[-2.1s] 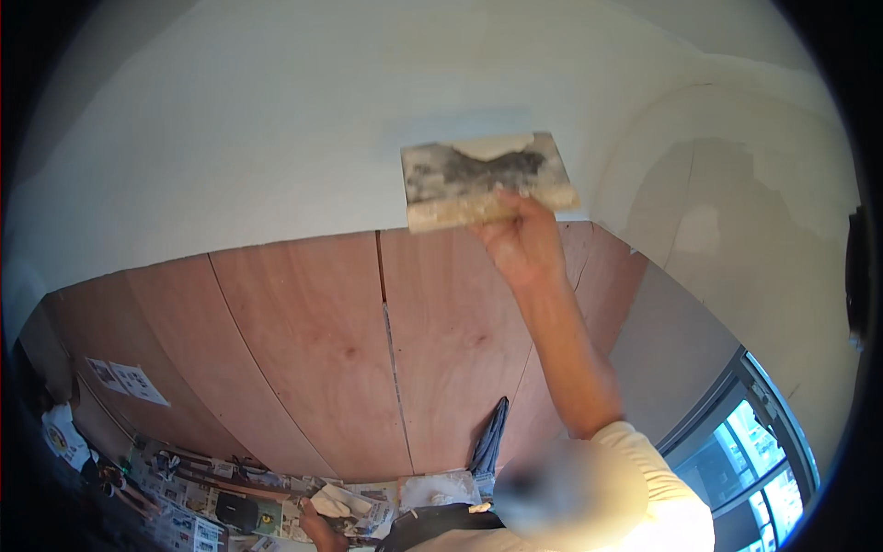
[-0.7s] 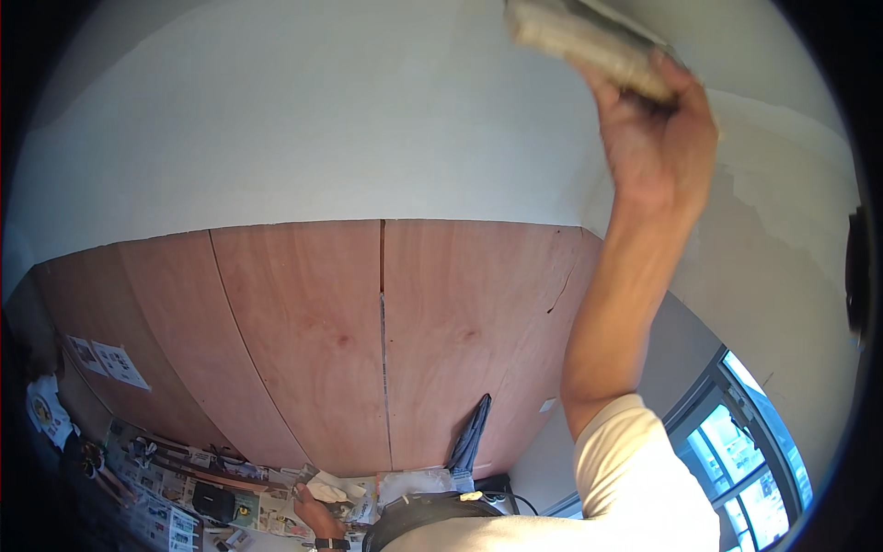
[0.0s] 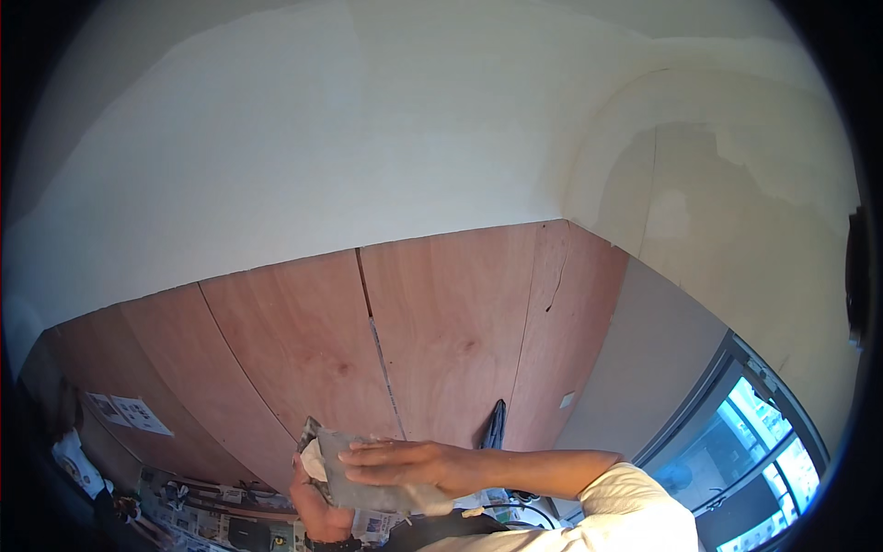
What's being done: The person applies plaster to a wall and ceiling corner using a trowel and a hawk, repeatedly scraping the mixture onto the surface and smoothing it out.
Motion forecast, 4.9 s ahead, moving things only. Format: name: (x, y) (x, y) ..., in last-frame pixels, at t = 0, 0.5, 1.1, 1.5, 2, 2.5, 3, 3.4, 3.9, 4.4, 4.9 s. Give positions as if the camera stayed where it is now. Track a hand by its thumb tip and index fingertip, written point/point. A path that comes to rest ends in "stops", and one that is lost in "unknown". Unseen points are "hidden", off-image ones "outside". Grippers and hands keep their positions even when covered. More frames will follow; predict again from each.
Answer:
wide plastering blade with wooden grip: (379, 476) (433, 404) (375, 442) (390, 347) (353, 158) (348, 136) outside (421, 180) (429, 253) (372, 444) (377, 420)
small metal putty plate (hawk): (320, 457) (329, 435) (320, 450) (316, 473) (351, 514) (347, 512) (346, 513) (346, 516) (343, 517) (309, 451) (305, 472)
left hand: (297, 454)/(320, 439) (289, 415)/(314, 409) (300, 411)/(320, 418) (277, 469)/(295, 466) (318, 515)/(330, 512) (318, 513)/(327, 509) (319, 514)/(327, 508) (316, 516)/(323, 510) (311, 515)/(319, 511) (265, 451)/(284, 433) (267, 454)/(290, 447)
right hand: (398, 492)/(356, 466) (444, 425)/(417, 410) (407, 455)/(382, 465) (413, 376)/(396, 341) (359, 162)/(364, 144) (349, 122)/(350, 119) outside (450, 202)/(462, 164) (442, 258)/(446, 234) (383, 467)/(357, 441) (395, 438)/(365, 431)

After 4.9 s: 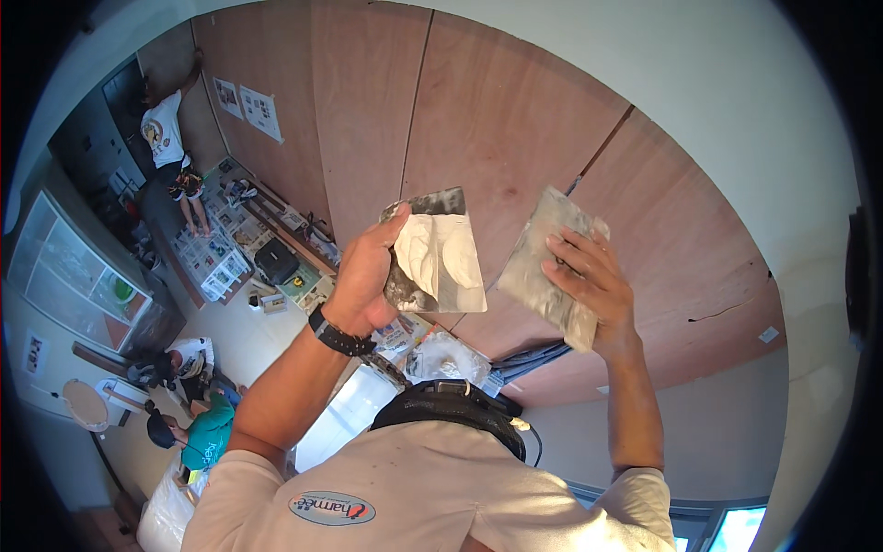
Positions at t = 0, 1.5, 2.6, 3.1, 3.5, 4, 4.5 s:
wide plastering blade with wooden grip: (559, 268) (707, 52) (721, 99) hidden hidden (771, 111) hidden
small metal putty plate (hawk): (433, 254) (408, 318) stops
left hand: (411, 207)/(441, 218) (378, 299)/(389, 299) (380, 297)/(388, 298) (380, 297)/(390, 299) (378, 300)/(388, 301) (377, 295)/(388, 298) (373, 295)/(382, 296)
right hand: (552, 298)/(542, 268) (721, 45)/(722, 43) (732, 93)/(732, 91) unknown

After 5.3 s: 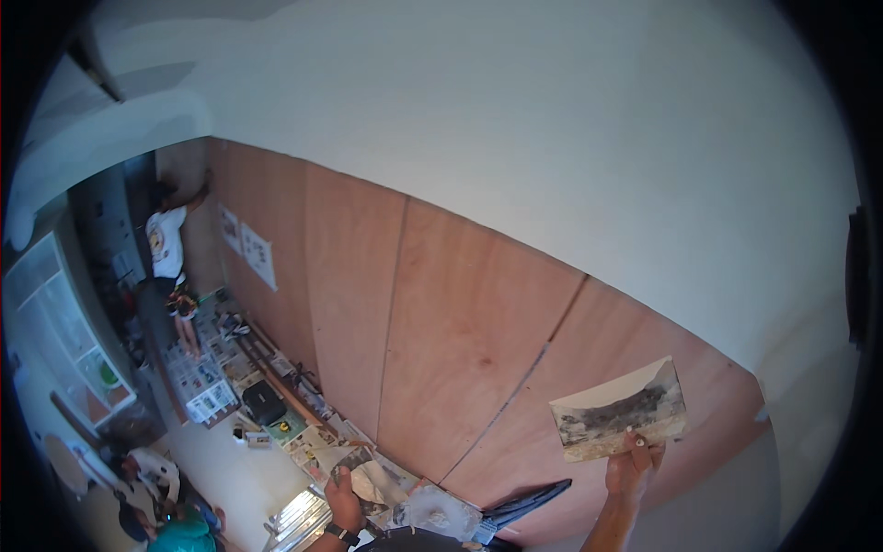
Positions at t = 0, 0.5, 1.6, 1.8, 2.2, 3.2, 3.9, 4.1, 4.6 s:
wide plastering blade with wooden grip: (620, 411) (582, 408) (459, 457) (460, 408) (372, 411) (321, 429) (346, 420) (396, 421) (586, 428)
small metal putty plate (hawk): (371, 479) (380, 485) (401, 464) (364, 466) (349, 473) (309, 489) (310, 484) (345, 480) (456, 463)
left hand: (343, 469)/(348, 463) (352, 471)/(361, 471) (358, 444)/(388, 434) (318, 447)/(350, 433) (298, 453)/(326, 434) (269, 488)/(286, 469) (263, 467)/(295, 448) (300, 450)/(339, 437) (424, 425)/(462, 427)
right hand: (629, 438)/(647, 415) (599, 432)/(612, 416) (473, 470)/(451, 455) (471, 428)/(473, 400) (422, 442)/(399, 409) (518, 177)/(500, 153) (464, 390)/(442, 355) (448, 490)/(418, 449) (575, 459)/(576, 446)

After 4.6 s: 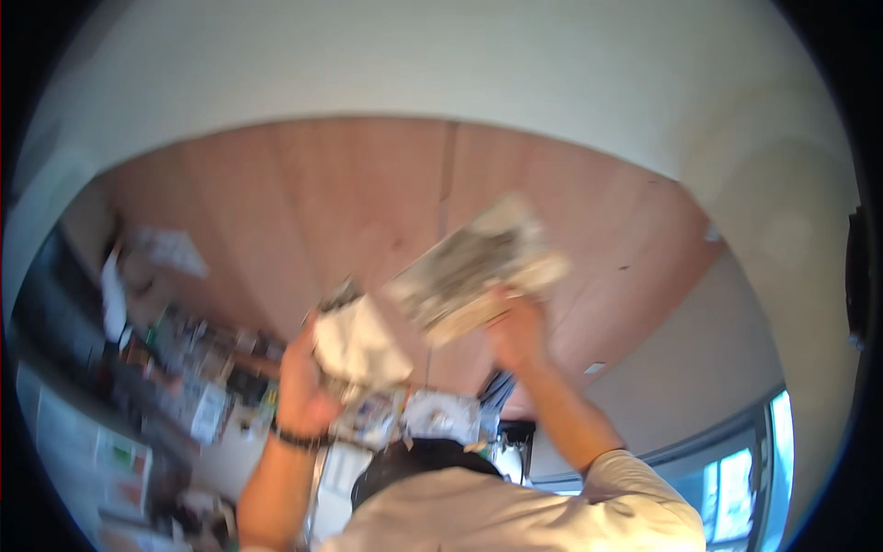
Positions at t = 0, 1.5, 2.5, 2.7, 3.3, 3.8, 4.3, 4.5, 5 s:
wide plastering blade with wooden grip: (476, 268) (378, 70) outside outside (283, 125) (302, 390) (340, 285) (311, 319) (273, 344)
small metal putty plate (hawk): (359, 337) (277, 377) (276, 442) (272, 453) (277, 436) (254, 377) (254, 339) (254, 340) (228, 327)
left hand: (316, 312)/(350, 302) (239, 368)/(255, 355) (241, 446)/(249, 430) (239, 460)/(247, 443) (239, 438)/(248, 419) (228, 374)/(245, 350) (208, 322)/(234, 310) (208, 307)/(235, 305) (199, 297)/(223, 303)
right hand: (477, 301)/(474, 288) (387, 83)/(400, 66) outside unknown

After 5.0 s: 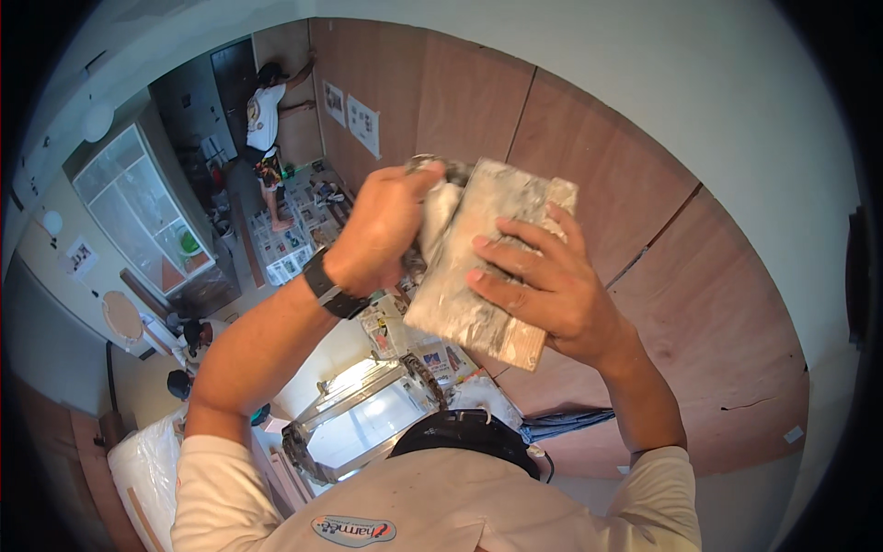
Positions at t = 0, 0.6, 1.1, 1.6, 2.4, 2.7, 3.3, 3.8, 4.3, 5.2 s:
wide plastering blade with wooden grip: (493, 262) (617, 47) (615, 18) outside (490, 134) (442, 314) (609, 320) (546, 314) (580, 333) (631, 387)
small metal putty plate (hawk): (439, 214) (320, 290) (280, 358) (258, 384) (318, 324) (373, 267) (478, 253) (500, 294) (472, 308) (535, 304)
left hand: (431, 167)/(449, 189) (280, 270)/(303, 260) (255, 353)/(268, 337) (254, 384)/(255, 368) (296, 312)/(309, 294) (355, 261)/(395, 251) (440, 223)/(472, 219) (497, 290)/(509, 264) (428, 267)/(463, 268) (530, 259)/(545, 274)
right hand: (513, 302)/(482, 281) (608, 53)/(630, 49) (613, 4)/(651, 24) unknown

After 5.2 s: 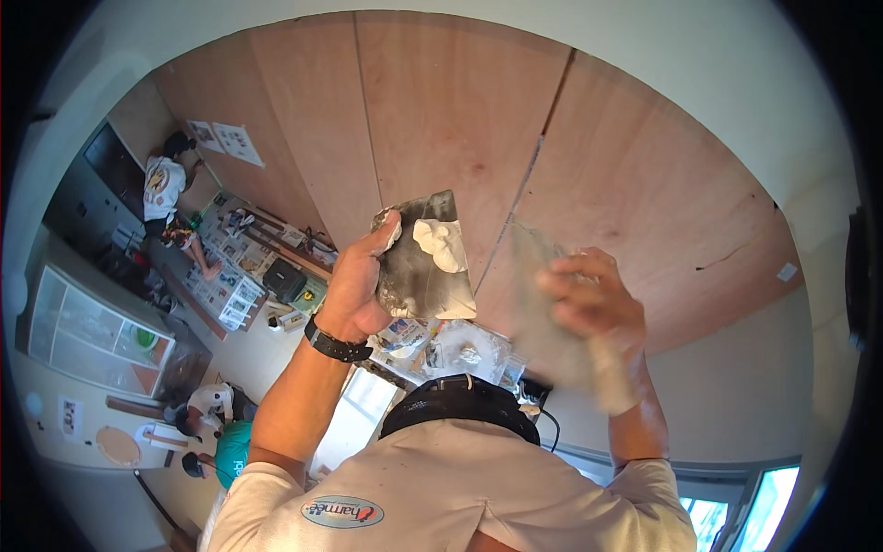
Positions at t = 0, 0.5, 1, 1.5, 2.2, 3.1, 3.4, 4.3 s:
wide plastering blade with wooden grip: (568, 312) (560, 309) (632, 258) (772, 232) hidden hidden (798, 119) (683, 224)
small metal putty plate (hawk): (425, 257) (470, 256) (427, 248) (376, 293) (359, 298) (356, 288) (340, 299) (369, 293)
left hand: (396, 212)/(423, 219) (460, 205)/(477, 220) (398, 206)/(422, 205) (351, 269)/(366, 273) (332, 285)/(343, 272) (326, 276)/(343, 257) (317, 280)/(329, 272) (346, 266)/(366, 260)
right hand: (558, 327)/(560, 304) (559, 342)/(541, 334) (623, 294)/(622, 264) (760, 231)/(783, 211) unknown

